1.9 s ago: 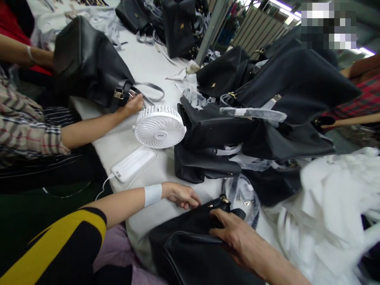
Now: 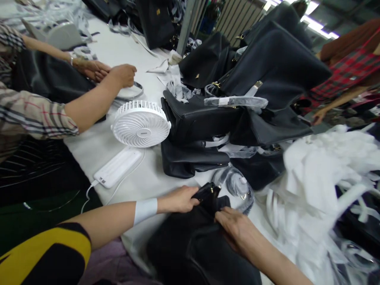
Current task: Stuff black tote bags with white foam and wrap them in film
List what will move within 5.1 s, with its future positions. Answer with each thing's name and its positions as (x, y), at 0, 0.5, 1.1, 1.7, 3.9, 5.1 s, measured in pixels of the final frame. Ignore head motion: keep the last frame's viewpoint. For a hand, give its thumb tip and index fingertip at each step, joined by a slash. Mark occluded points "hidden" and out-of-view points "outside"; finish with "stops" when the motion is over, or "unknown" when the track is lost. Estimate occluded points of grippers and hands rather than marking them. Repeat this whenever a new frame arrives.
black tote bag: (199, 245) (200, 240) (200, 243) (203, 247) (214, 257) (198, 257)
left hand: (199, 206)/(198, 203) (197, 198)/(198, 200) (199, 207)/(206, 199) (192, 200)/(198, 196) unknown
right hand: (221, 228)/(215, 232) (215, 192)/(210, 187) (215, 197)/(214, 192) (209, 203)/(212, 199) (204, 242)/(207, 217) (252, 244)/(244, 240)

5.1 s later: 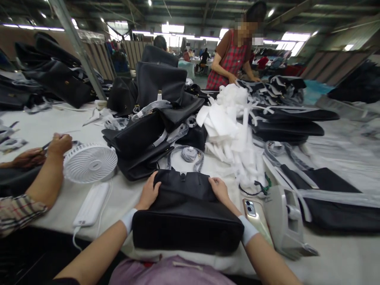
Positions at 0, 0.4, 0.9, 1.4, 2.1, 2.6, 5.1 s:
black tote bag: (186, 212) (186, 217) (184, 216) (183, 215) (183, 220) (184, 219) hidden
left hand: (160, 182)/(157, 172) (152, 198)/(145, 182) (138, 215)/(148, 195) (151, 204)/(150, 207) (152, 208)/(146, 207) (162, 189)/(155, 186) unknown
right hand: (211, 178)/(210, 180) (240, 223)/(237, 203) (226, 233)/(222, 219) (214, 208)/(220, 221) (208, 211)/(215, 201) (206, 209)/(219, 201) (259, 153)/(261, 156)

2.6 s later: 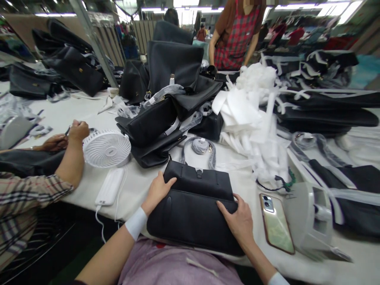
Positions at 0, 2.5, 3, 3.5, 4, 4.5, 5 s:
black tote bag: (196, 208) hidden hidden (196, 181) (197, 203) (193, 199) (199, 208)
long white foam strip: hidden (285, 135) outside (191, 191) (190, 179) (142, 183) (140, 178)
right hand: (220, 201)/(234, 193) (286, 145)/(287, 148) outside/(379, 137) (211, 194)/(210, 193) (226, 186)/(221, 180) (219, 204)/(216, 209) (240, 204)/(250, 219)

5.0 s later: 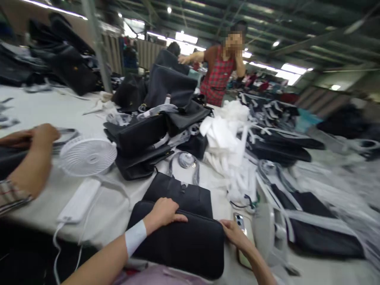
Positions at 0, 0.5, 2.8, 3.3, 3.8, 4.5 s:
black tote bag: (178, 226) (179, 214) (178, 220) stops
long white foam strip: (121, 190) hidden (233, 255) (215, 176) (210, 208) (224, 228)
left hand: (182, 212)/(173, 209) (181, 219)/(174, 218) unknown
right hand: (216, 221)/(223, 236) (233, 252)/(237, 257) (191, 214)/(185, 204) unknown

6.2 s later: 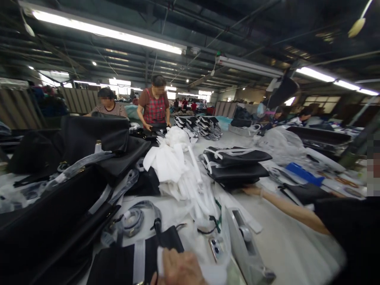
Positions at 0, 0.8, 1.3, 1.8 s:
wide white foam strip: (193, 269) (186, 277) (207, 283) outside
right hand: (162, 270)/(163, 264) outside/(202, 284) (202, 265)/(202, 277) (191, 269)/(196, 283)

